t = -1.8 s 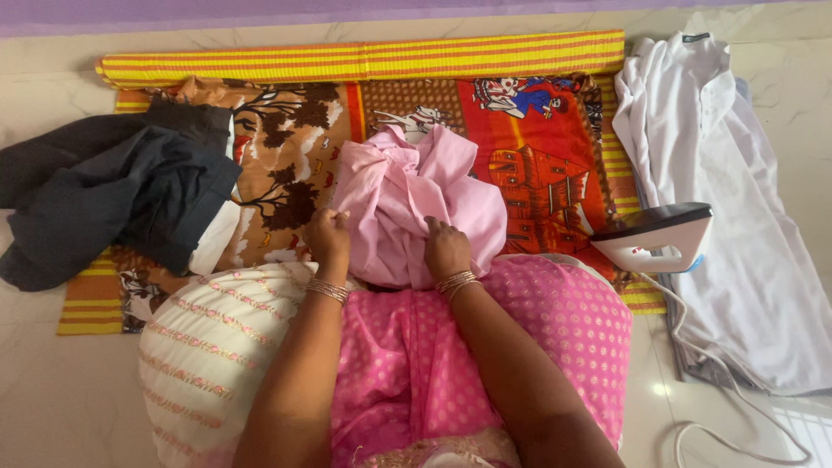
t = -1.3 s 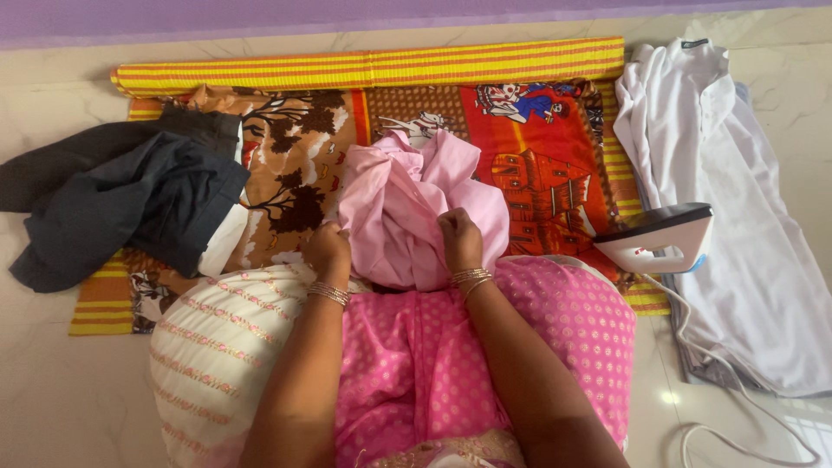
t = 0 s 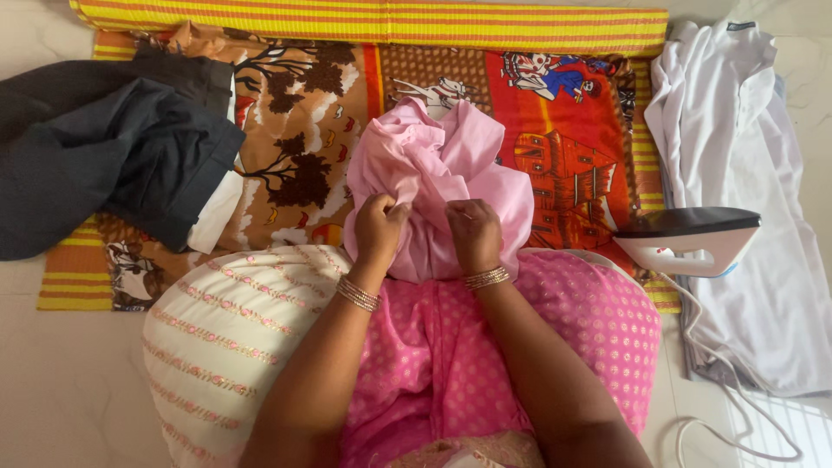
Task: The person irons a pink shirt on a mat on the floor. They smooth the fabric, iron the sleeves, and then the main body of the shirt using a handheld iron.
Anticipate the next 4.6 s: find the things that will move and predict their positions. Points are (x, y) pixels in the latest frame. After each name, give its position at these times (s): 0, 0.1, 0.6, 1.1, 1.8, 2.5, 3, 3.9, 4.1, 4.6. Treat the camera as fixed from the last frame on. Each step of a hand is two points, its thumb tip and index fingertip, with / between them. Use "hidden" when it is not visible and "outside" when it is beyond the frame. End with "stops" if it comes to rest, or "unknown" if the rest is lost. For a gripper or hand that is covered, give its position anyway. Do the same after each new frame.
left hand: (408, 208)/(399, 212) (417, 209)/(412, 215) (427, 220)/(422, 215) (424, 215)/(423, 215) (431, 222)/(431, 224) stops
right hand: (449, 210)/(452, 207) (452, 211)/(453, 208) (435, 226)/(433, 220) (436, 227)/(440, 222) (446, 223)/(441, 221) (444, 222)/(442, 218) (444, 222)/(436, 219) (431, 227)/(438, 217) (432, 228)/(437, 212) (432, 227)/(448, 200)

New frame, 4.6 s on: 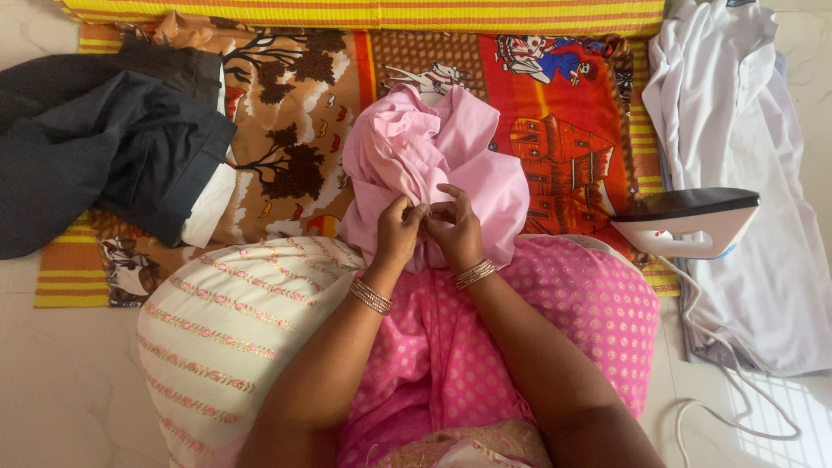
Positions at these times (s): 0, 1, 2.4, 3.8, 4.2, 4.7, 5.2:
left hand: (424, 205)/(425, 211) (419, 200)/(420, 207) (406, 194)/(406, 200) (371, 200)/(365, 204) (371, 193)/(370, 195) (387, 221)/(386, 224) (411, 232)/(410, 235)
right hand: (426, 216)/(442, 188) (426, 216)/(436, 190) (434, 205)/(435, 189) (471, 169)/(455, 179) (436, 204)/(440, 197) (425, 231)/(422, 226) (423, 238)/(417, 234)

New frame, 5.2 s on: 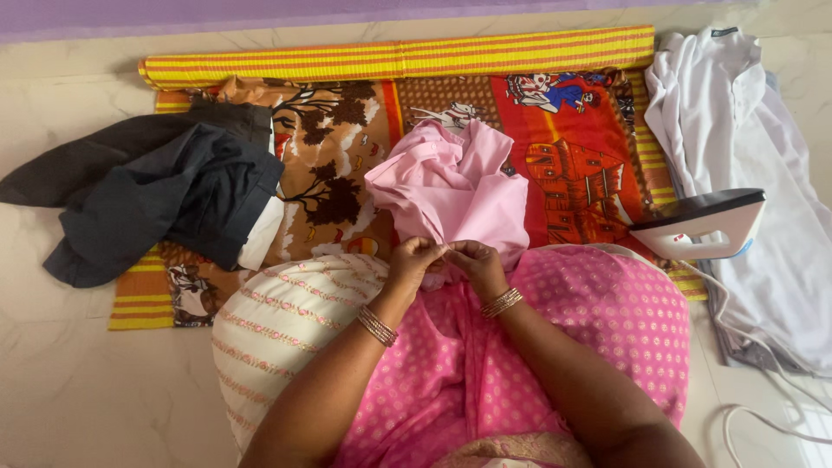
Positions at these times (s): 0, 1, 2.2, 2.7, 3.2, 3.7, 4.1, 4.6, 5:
pink shirt: (450, 192) (442, 195) (438, 193) (438, 196) (461, 226) (440, 221) (409, 209) (426, 227) (401, 117)
left hand: (440, 246)/(438, 249) (428, 247)/(428, 251) (425, 248)/(428, 252) (401, 225)/(400, 229) (460, 294)/(462, 296) (443, 267)/(413, 237) (342, 207)/(330, 200) (388, 215)/(374, 215) (239, 76)/(235, 70)
right hand: (450, 252)/(445, 249) (446, 251)/(437, 249) (438, 250)/(435, 245) (473, 221)/(470, 217) (495, 199)/(510, 189) (457, 265)/(450, 247) (460, 258)/(465, 221) (428, 309)/(418, 294) (567, 131)/(586, 119)

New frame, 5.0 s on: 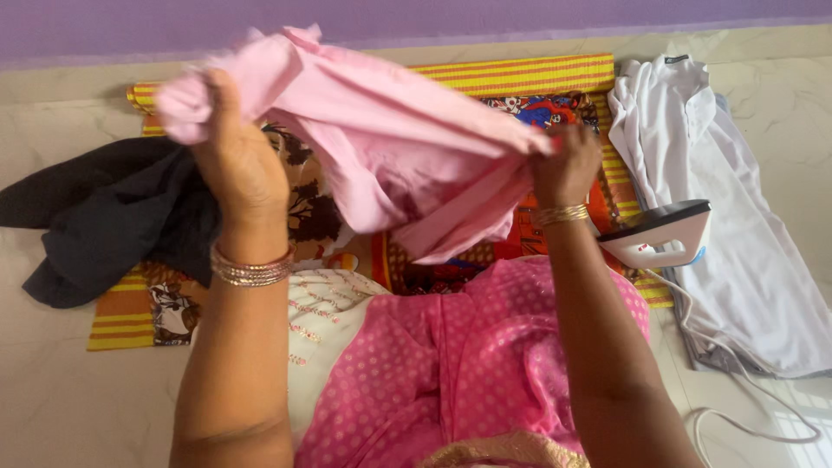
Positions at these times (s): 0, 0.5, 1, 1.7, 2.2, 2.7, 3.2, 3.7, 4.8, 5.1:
pink shirt: (377, 137) (405, 137) (405, 177) (364, 192) (331, 217) (312, 203) (383, 213) (423, 214) (359, 133) (287, 129)
left hand: (219, 99)/(216, 93) (308, 192)/(327, 181) (362, 241)/(372, 218) (218, 204)/(230, 194) (169, 195)/(201, 198) (138, 207)/(145, 204) (341, 235)/(303, 182) (352, 234)/(350, 224) (282, 112)/(280, 102) (221, 176)/(219, 149)
right hand: (536, 149)/(553, 138) (484, 226)/(506, 205) (408, 200)/(406, 190) (475, 227)/(472, 224) (513, 218)/(507, 215) (485, 189)/(480, 182) (592, 168)/(577, 151) (780, 206)/(766, 150) (566, 179)/(573, 153) (594, 178)/(591, 154)

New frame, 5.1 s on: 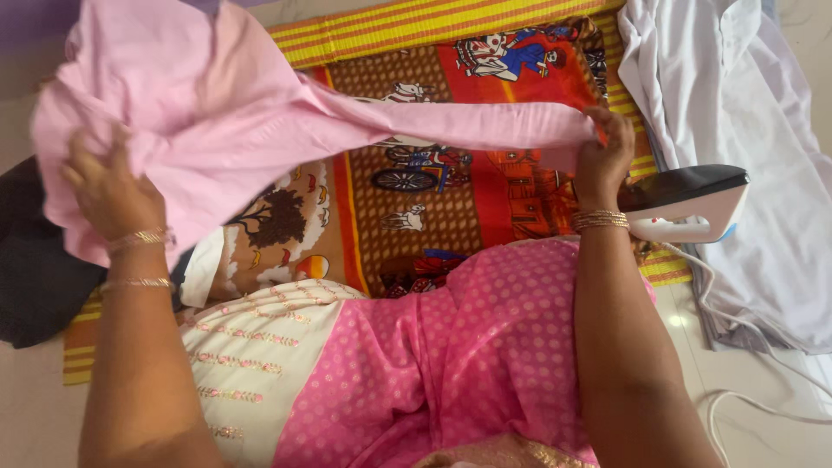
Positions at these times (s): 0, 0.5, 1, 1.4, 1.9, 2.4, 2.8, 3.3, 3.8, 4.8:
pink shirt: (195, 124) (221, 151) (229, 146) (230, 137) (238, 156) (247, 153) (247, 150) (250, 149) (255, 150) (254, 166)
left hand: (140, 182)/(127, 150) (307, 218)/(282, 191) (286, 196)/(291, 188) (271, 189)/(285, 177) (346, 244)/(340, 223) (335, 275)/(335, 267) (367, 258)/(373, 240) (384, 252)/(371, 250) (380, 255)/(369, 200) (382, 257)/(371, 197)
right hand: (592, 144)/(589, 115) (584, 146)/(586, 131) (567, 107)/(570, 101) (624, 66)/(608, 64) (597, 136)/(611, 126) (602, 123)/(619, 100) (611, 108)/(622, 89) (615, 114)/(628, 105) (427, 171)/(442, 136) (811, 240)/outside

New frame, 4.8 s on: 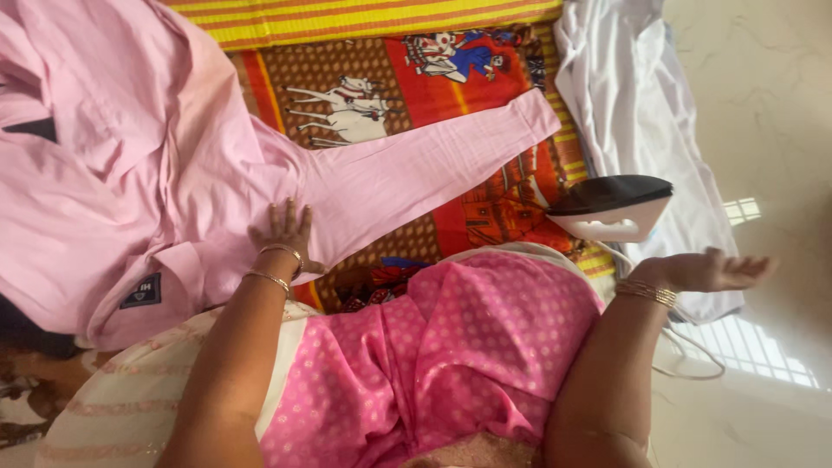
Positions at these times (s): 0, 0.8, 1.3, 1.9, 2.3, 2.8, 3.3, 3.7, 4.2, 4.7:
white and blue electric iron: (614, 209) (508, 175) (441, 177) (477, 155) (416, 172) (429, 173) (479, 133) (410, 181) (531, 123) (374, 204)
left hand: (325, 275)/(307, 207) (366, 241)/(361, 209) (368, 241)/(344, 204) (365, 239)/(342, 204) (366, 239)/(337, 204) (363, 239)/(333, 204) (364, 238)/(328, 204) (365, 240)/(329, 203) (365, 238)/(328, 205) (359, 237)/(327, 204)
right hand: (722, 245)/(772, 251) (512, 171)/(533, 152) (455, 196)/(457, 147) (494, 165)/(490, 123) (457, 174)/(425, 144) (458, 185)/(438, 146) (503, 143)/(492, 100) (440, 185)/(416, 153) (545, 139)/(549, 92) (412, 204)/(371, 179)

